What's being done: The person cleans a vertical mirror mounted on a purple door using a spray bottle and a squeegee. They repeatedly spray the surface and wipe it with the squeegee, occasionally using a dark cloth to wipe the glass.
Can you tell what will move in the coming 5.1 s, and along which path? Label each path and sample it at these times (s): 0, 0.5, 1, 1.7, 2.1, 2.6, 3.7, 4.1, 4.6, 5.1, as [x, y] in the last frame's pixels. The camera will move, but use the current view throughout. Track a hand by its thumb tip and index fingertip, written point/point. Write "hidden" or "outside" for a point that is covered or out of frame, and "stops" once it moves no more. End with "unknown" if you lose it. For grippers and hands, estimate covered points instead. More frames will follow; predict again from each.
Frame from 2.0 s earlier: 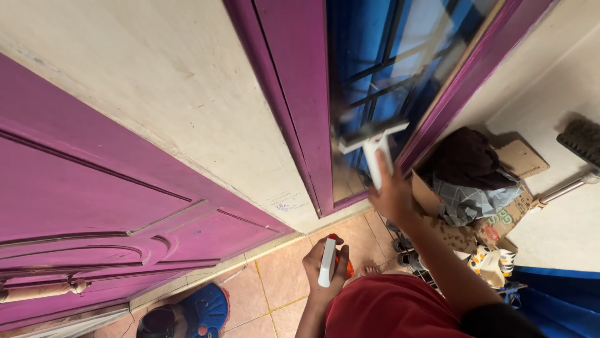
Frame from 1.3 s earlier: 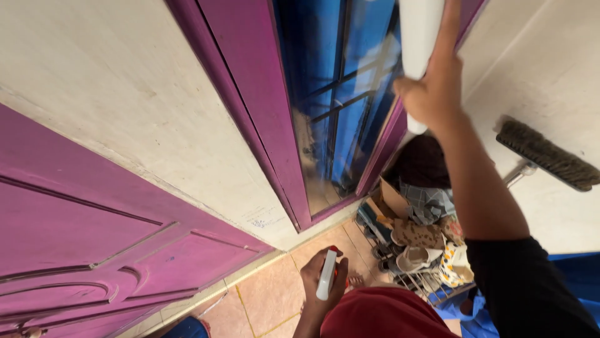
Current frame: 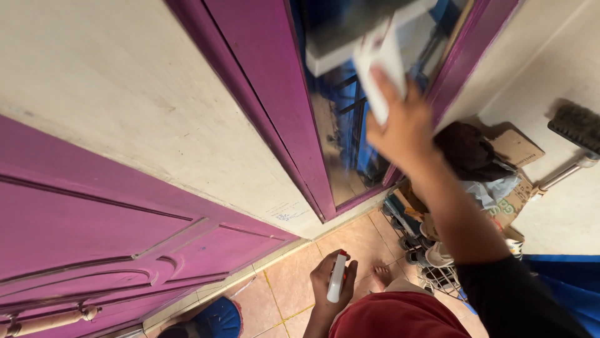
white squeegee: [379, 66] [372, 188] [372, 210] [410, 227] [475, 242] [462, 191] [490, 196] [492, 200] [502, 201] [498, 188]
orange spray bottle with white trigger head: [337, 278] [332, 281] [323, 294] [294, 285] [313, 275] [382, 275] [448, 292] [458, 294] [455, 295] [449, 292]
left hand: [354, 261]/[349, 259] [349, 264]/[344, 262] [338, 275]/[333, 272] [305, 272]/[303, 270] [324, 261]/[325, 259] [390, 260]/[389, 255] [455, 276]/[455, 270] [468, 279]/[466, 273] [464, 280]/[464, 274] [460, 278]/[458, 272]
right hand: [372, 111]/[374, 68] [378, 209]/[364, 180] [376, 231]/[372, 214] [408, 253]/[424, 246] [467, 269]/[487, 262] [465, 210]/[480, 196] [513, 216]/[512, 217] [518, 226]/[522, 238] [520, 222]/[527, 241] [516, 215]/[509, 219]

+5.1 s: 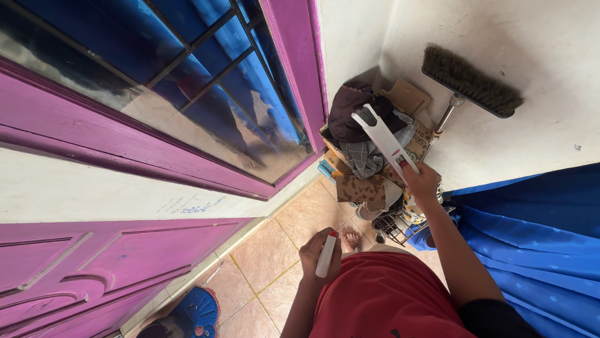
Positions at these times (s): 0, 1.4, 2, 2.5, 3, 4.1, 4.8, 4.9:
white squeegee: [386, 142] [381, 91] [367, 99] [354, 110] [357, 112] [379, 133] [359, 131] [357, 132]
orange spray bottle with white trigger head: [326, 254] [320, 259] [312, 258] [283, 265] [270, 267] [278, 248] [278, 257] [275, 262]
left hand: [337, 239]/[334, 234] [327, 242]/[327, 239] [319, 243]/[320, 240] [288, 250]/[291, 247] [280, 254]/[281, 248] [286, 234]/[289, 230] [286, 242]/[286, 236] [284, 246]/[283, 239]
right hand: [402, 165]/[399, 169] [382, 121]/[378, 126] [371, 114]/[374, 132] [365, 132]/[362, 140] [369, 143]/[362, 140] [387, 158]/[386, 157] [367, 150]/[375, 126] [367, 150]/[369, 123]

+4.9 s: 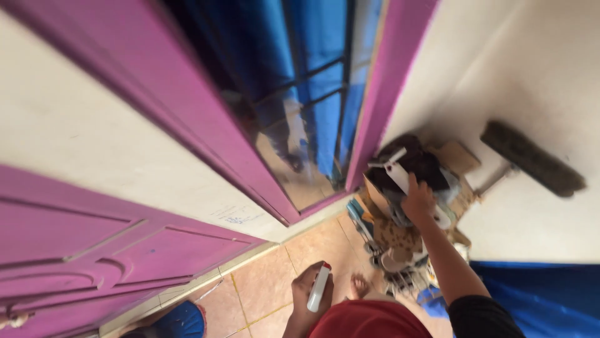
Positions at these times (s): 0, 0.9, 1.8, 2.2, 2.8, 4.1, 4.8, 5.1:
white squeegee: [400, 177] [417, 221] [390, 213] [407, 209] [413, 228] [397, 235] [386, 223] [361, 212]
orange spray bottle with white trigger head: [319, 287] [285, 250] [260, 240] [260, 223] [296, 211] [294, 226] [307, 226] [283, 260]
left hand: [330, 273]/[330, 265] [310, 236]/[296, 236] [279, 214]/[265, 224] [275, 200]/[266, 221] [314, 193]/[292, 206] [313, 198]/[302, 200] [329, 201]/[314, 207] [300, 234]/[289, 235]
right hand: [407, 196]/[414, 171] [407, 235]/[423, 225] [382, 228]/[398, 215] [398, 230]/[415, 218] [398, 240]/[414, 234] [389, 252]/[403, 244] [381, 240]/[392, 228] [359, 228]/[365, 202]

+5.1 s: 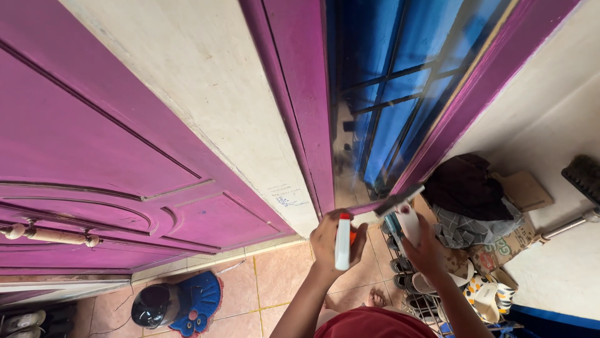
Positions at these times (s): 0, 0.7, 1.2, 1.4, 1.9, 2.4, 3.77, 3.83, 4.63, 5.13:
white squeegee: [409, 224] [383, 134] [395, 50] [396, 47] [389, 76] [383, 97] [376, 156] [380, 163] [374, 150] [369, 140]
orange spray bottle with white trigger head: [344, 242] [287, 260] [291, 259] [295, 260] [293, 267] [293, 269] [296, 268] [295, 271] [296, 267] [284, 262]
left hand: [365, 222]/[355, 221] [298, 241]/[293, 241] [302, 240]/[300, 240] [306, 241]/[303, 241] [302, 246]/[300, 246] [300, 248]/[302, 249] [304, 250]/[306, 248] [302, 252]/[306, 258] [303, 249]/[302, 249] [292, 247]/[290, 249]
right hand: [404, 239]/[416, 216] [374, 146]/[397, 121] [384, 81]/[415, 33] [384, 81]/[414, 32] [378, 102]/[407, 64] [373, 121]/[398, 91] [368, 176]/[387, 154] [370, 180]/[388, 163] unknown

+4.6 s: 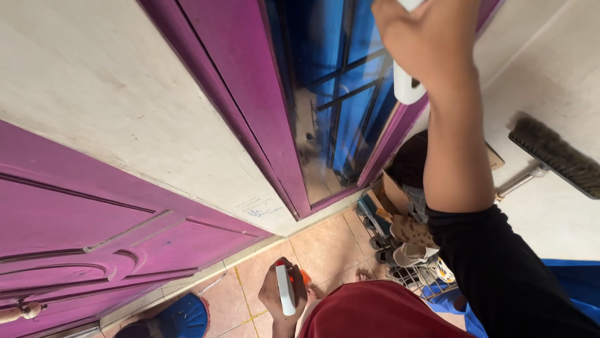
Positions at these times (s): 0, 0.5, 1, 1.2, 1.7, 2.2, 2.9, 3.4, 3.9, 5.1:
white squeegee: [345, 146] [339, 138] [382, 117] outside [435, 10] [366, 158] [381, 111] [357, 131] [349, 163] [338, 184]
orange spray bottle with white trigger head: [287, 287] [273, 284] [260, 284] [263, 277] [287, 275] [302, 277] [298, 275] [274, 284] [246, 292] [268, 309]
left hand: [291, 266]/[290, 266] [279, 266]/[277, 268] [265, 262]/[271, 272] [264, 257]/[272, 267] [296, 263]/[296, 266] [309, 265]/[310, 265] [307, 260]/[308, 259] [282, 268]/[284, 268] [256, 276]/[259, 279] [288, 293]/[283, 300]

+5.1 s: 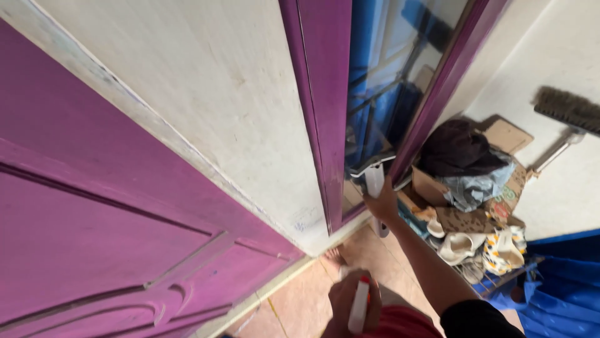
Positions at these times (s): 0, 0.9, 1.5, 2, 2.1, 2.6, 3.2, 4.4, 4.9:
white squeegee: [375, 182] [415, 44] [386, 147] outside outside [395, 139] [424, 89] [385, 179] [384, 179]
orange spray bottle with white trigger head: [359, 304] [333, 336] [321, 323] [339, 294] [347, 291] [368, 272] [385, 267] [367, 299] [372, 308]
left hand: [376, 284]/[372, 292] [356, 324]/[349, 325] [338, 316]/[334, 313] [353, 279]/[352, 277] [361, 276]/[360, 274] [379, 256]/[377, 253] [394, 258]/[395, 250] [371, 282]/[369, 276] [375, 293]/[374, 287]
right hand: [365, 195]/[379, 179] [393, 66]/[432, 26] [371, 165]/[383, 143] outside outside [383, 152]/[402, 136] [411, 119]/[436, 85] [383, 197]/[390, 184] [380, 198]/[388, 185]

